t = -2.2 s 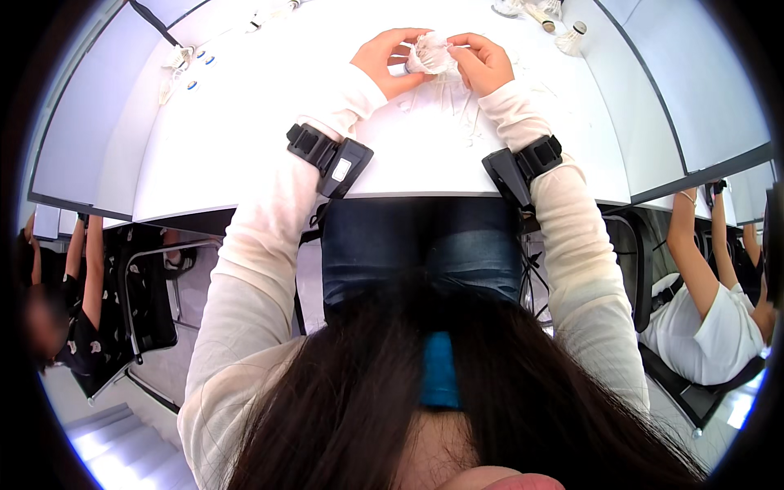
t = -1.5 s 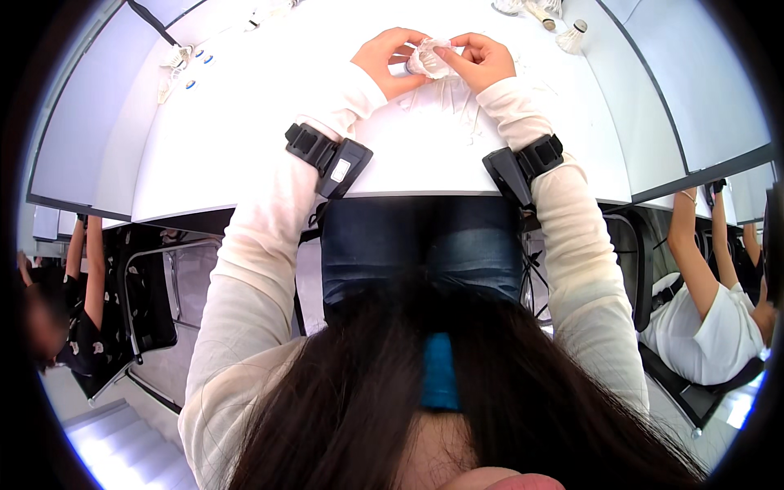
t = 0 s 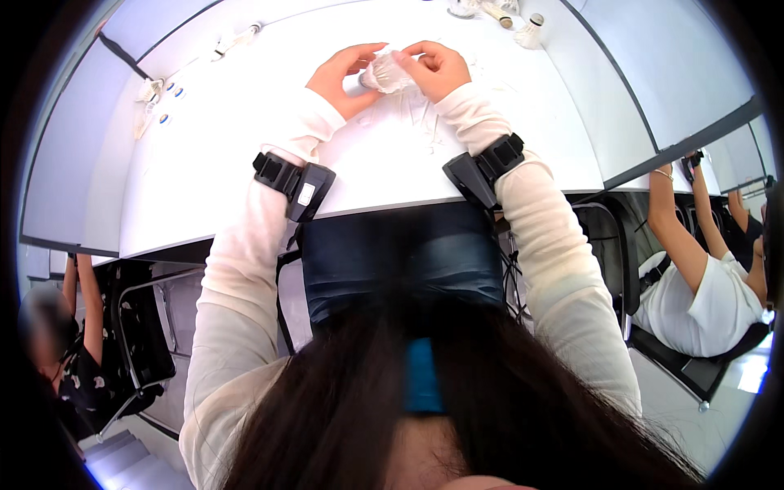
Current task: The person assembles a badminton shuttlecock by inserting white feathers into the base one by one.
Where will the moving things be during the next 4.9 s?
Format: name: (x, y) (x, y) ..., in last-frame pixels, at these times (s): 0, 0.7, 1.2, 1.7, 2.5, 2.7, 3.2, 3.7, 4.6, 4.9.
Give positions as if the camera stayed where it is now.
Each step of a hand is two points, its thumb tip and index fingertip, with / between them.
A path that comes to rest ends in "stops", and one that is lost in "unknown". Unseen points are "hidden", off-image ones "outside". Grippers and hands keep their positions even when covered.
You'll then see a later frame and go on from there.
white feather shuttlecock with blue band: (382, 75) (387, 59) (394, 58) (190, 104) (129, 174) stops
cork base with blue band: (163, 119) (163, 119) (163, 119) (163, 119) (163, 119) (163, 119) (165, 121) (176, 130) hidden hidden
clear plastic cone holder: hidden hidden hidden hidden (229, 116) (229, 116) (229, 116) (229, 116) (262, 81) (323, 76)
left hand: (381, 91)/(386, 48) (379, 83)/(374, 43) (382, 77)/(372, 52) (207, 104)/(191, 93) (134, 179)/(125, 186) (133, 167)/(119, 173) (178, 128)/(167, 117) (187, 132)/(186, 123) (277, 75)/(254, 57) (333, 77)/(315, 48)
right hand: (397, 58)/(400, 63) (410, 48)/(411, 52) (434, 36)/(422, 46) (431, 49)/(417, 55) (431, 81)/(421, 84) (434, 85)/(427, 89) (432, 88)/(427, 93) (429, 91)/(423, 94) (409, 84)/(404, 87) (409, 81)/(406, 83)

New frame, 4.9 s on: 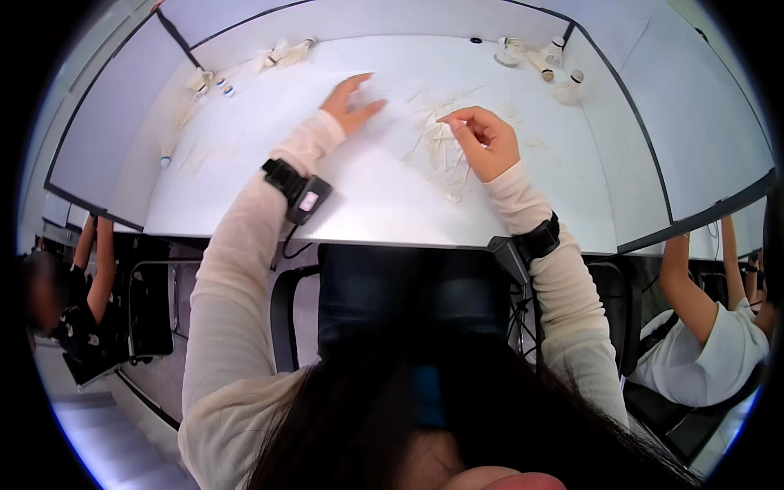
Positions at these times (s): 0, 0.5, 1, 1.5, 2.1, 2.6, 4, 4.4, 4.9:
cork base with blue band: hidden (371, 108) (371, 108) (371, 108) (405, 108) (434, 109) (435, 111) (432, 115) (433, 122)
clear plastic cone holder: (372, 103) (378, 122) (378, 122) (378, 122) hidden hidden hidden hidden hidden
small bunch of loose white feathers: (203, 156) (203, 156) (199, 155) (259, 132) (421, 124) hidden hidden hidden hidden
left hand: (381, 105)/(367, 73) (304, 84)/(312, 67) (227, 141)/(193, 136) (281, 136)/(269, 113) (426, 140)/(425, 90) (428, 112)/(429, 91) (441, 123)/(439, 93) (435, 126)/(432, 103) (437, 132)/(430, 111)
right hand: (452, 123)/(448, 124) (452, 125)/(447, 125) (455, 127)/(449, 129) (453, 129)/(449, 128) (456, 122)/(457, 123) (477, 103)/(478, 103) (458, 86)/(467, 97) (445, 94)/(448, 104) (437, 100)/(443, 108)

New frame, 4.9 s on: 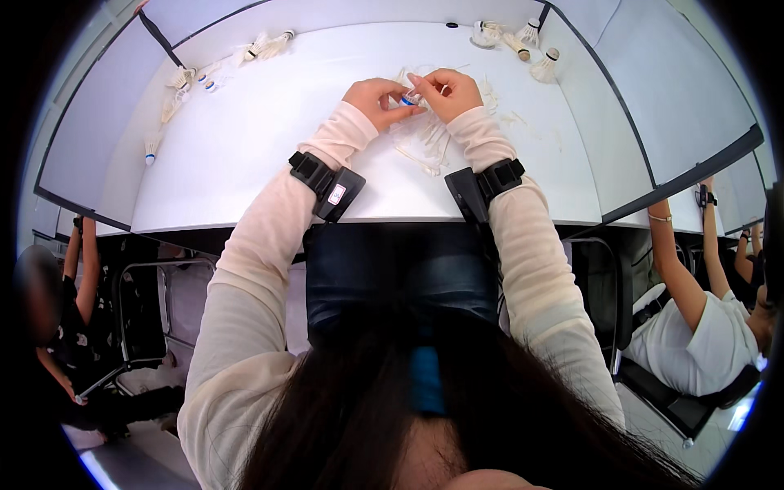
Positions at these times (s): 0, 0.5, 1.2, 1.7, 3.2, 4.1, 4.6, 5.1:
cork base with blue band: (407, 100) (400, 99) (387, 81) (371, 78) (382, 79) (390, 82) stops
white plastic shuttlecock frame: (414, 93) (407, 92) (394, 75) (376, 73) (391, 81) (394, 78) (396, 82) (403, 81)
left hand: (413, 112)/(406, 93) (407, 111)/(398, 94) (397, 89)/(383, 72) (378, 84)/(375, 64) (386, 92)/(389, 72) (401, 92)/(388, 73) (401, 95)/(388, 77) (407, 96)/(393, 77)
right hand: (412, 82)/(418, 90) (406, 89)/(417, 98) (441, 80)/(444, 81) (422, 97)/(421, 88) (424, 100)/(426, 92) (441, 84)/(439, 78) (433, 72)/(435, 69) (435, 66)/(436, 66)

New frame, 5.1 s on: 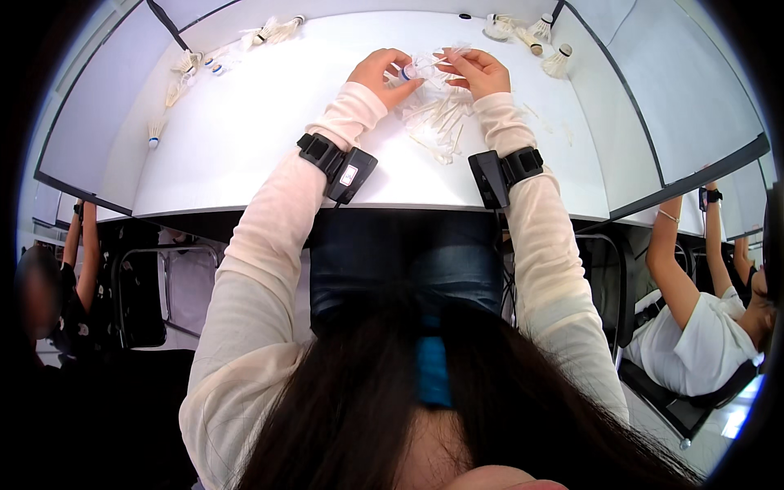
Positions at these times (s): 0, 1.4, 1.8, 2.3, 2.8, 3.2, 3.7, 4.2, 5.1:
right hand: (448, 55)/(449, 56) (444, 61)/(446, 57) (448, 58)/(449, 59) (445, 58)/(445, 59) (441, 60)/(441, 64) (439, 63)/(438, 65) (442, 58)/(434, 62) (439, 56)/(437, 72) (438, 57)/(433, 69)

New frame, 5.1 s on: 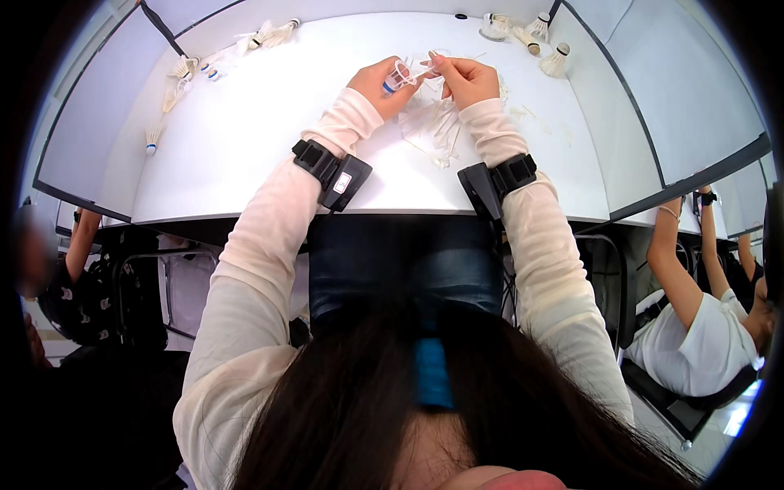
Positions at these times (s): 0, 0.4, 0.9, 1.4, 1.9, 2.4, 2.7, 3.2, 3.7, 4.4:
right hand: (433, 59)/(428, 72) (432, 64)/(434, 75) (421, 72)/(429, 86) (418, 74)/(425, 88) (429, 66)/(429, 80) (440, 56)/(432, 64) (448, 49)/(430, 57) (442, 61)/(442, 39) (445, 64)/(464, 28) (430, 65)/(435, 82)

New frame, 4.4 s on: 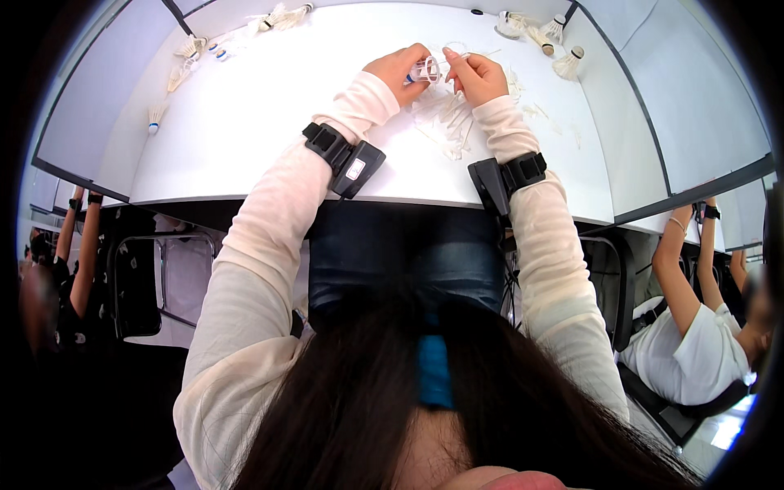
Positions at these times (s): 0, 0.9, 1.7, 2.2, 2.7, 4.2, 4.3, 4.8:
right hand: (447, 56)/(450, 74) (441, 63)/(446, 68) (439, 66)/(446, 70) (439, 67)/(443, 76) (436, 71)/(438, 82) (453, 58)/(449, 71) (456, 56)/(451, 68) (472, 57)/(468, 59)

